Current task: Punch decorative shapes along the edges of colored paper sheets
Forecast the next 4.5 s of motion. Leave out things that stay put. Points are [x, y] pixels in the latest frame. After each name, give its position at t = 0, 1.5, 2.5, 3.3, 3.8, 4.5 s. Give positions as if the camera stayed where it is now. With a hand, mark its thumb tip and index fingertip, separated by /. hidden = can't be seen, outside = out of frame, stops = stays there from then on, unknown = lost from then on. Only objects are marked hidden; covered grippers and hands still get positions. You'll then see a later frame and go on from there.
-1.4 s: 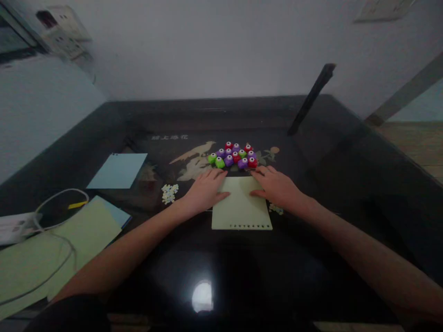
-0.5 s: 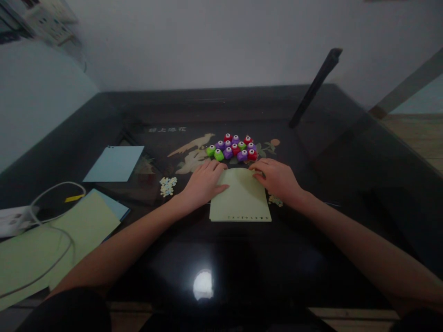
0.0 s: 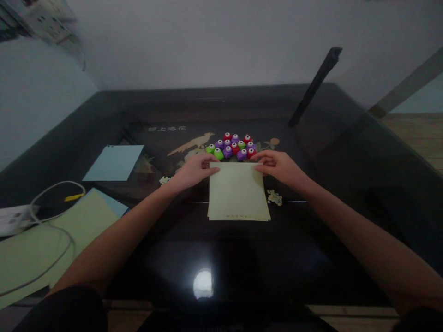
pale green paper sheet: [237, 190] [242, 171] [212, 141] [215, 145] [239, 160] [257, 149]
red craft punch: [252, 154] [252, 154] [252, 154] [264, 151] [279, 202] [292, 185]
left hand: [219, 170]/[219, 166] [233, 202]/[229, 206] [222, 165]/[218, 176] [227, 169]/[223, 179] [256, 188]/[246, 201] [270, 183]/[262, 198]
right hand: [255, 168]/[251, 162] [263, 160]/[266, 161] [264, 155]/[263, 156] [257, 156]/[259, 150] [272, 213]/[268, 194] [292, 185]/[285, 184]

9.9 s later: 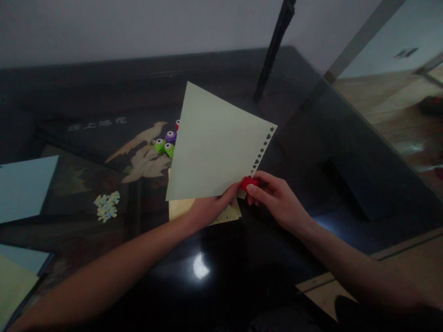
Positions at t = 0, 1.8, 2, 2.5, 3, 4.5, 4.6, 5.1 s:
pale green paper sheet: [214, 145] [214, 145] [214, 145] [215, 145] [215, 145] hidden [224, 142] [224, 141]
left hand: [237, 185]/[231, 204] [238, 187]/[238, 198] stops

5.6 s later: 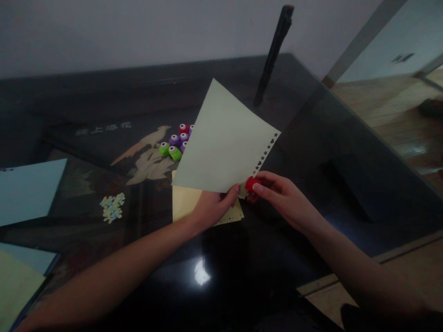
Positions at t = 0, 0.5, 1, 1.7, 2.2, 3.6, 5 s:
pale green paper sheet: [222, 143] [223, 144] [236, 143] [230, 144] [235, 143] [229, 144] hidden
right hand: [250, 187]/[246, 182] [251, 185]/[246, 179] [250, 194]/[246, 188] [252, 191]/[251, 184] [251, 197]/[248, 186] stops

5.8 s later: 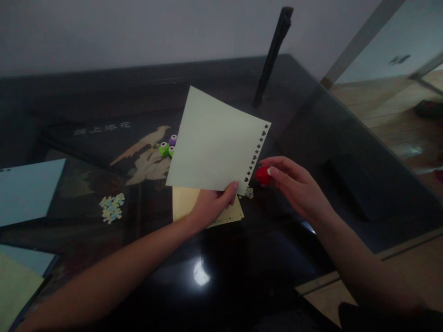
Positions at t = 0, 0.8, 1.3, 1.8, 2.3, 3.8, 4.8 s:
pale green paper sheet: [216, 144] [205, 145] [194, 146] [185, 145] [199, 140] [251, 135] [256, 151]
red craft punch: [264, 175] [266, 167] [247, 136] [249, 133] [253, 129] stops
left hand: [237, 182]/[229, 206] [230, 175]/[223, 200] [225, 171]/[220, 196] [219, 167]/[217, 192] [230, 171]/[221, 195] [234, 159]/[222, 148] [240, 175]/[242, 175]
right hand: [268, 167]/[262, 164] [263, 165]/[261, 162] [244, 136]/[244, 133] unknown

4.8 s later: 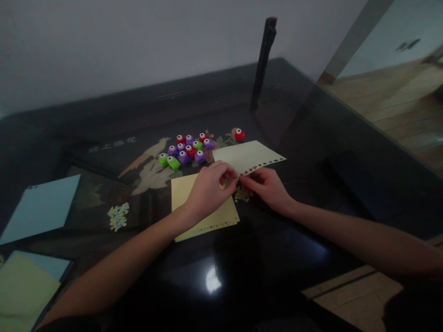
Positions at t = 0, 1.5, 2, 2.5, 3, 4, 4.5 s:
left hand: [233, 180]/[235, 179] [235, 178]/[235, 182] [235, 178]/[234, 182] [233, 175]/[233, 177] [240, 186]/[242, 189] [234, 186]/[236, 185] [222, 158]/[225, 153]
right hand: [239, 179]/[243, 185] [238, 177]/[242, 186] [239, 176]/[243, 187] [240, 175]/[242, 185] [249, 167]/[251, 174] [248, 167]/[251, 175] [244, 186]/[244, 187]

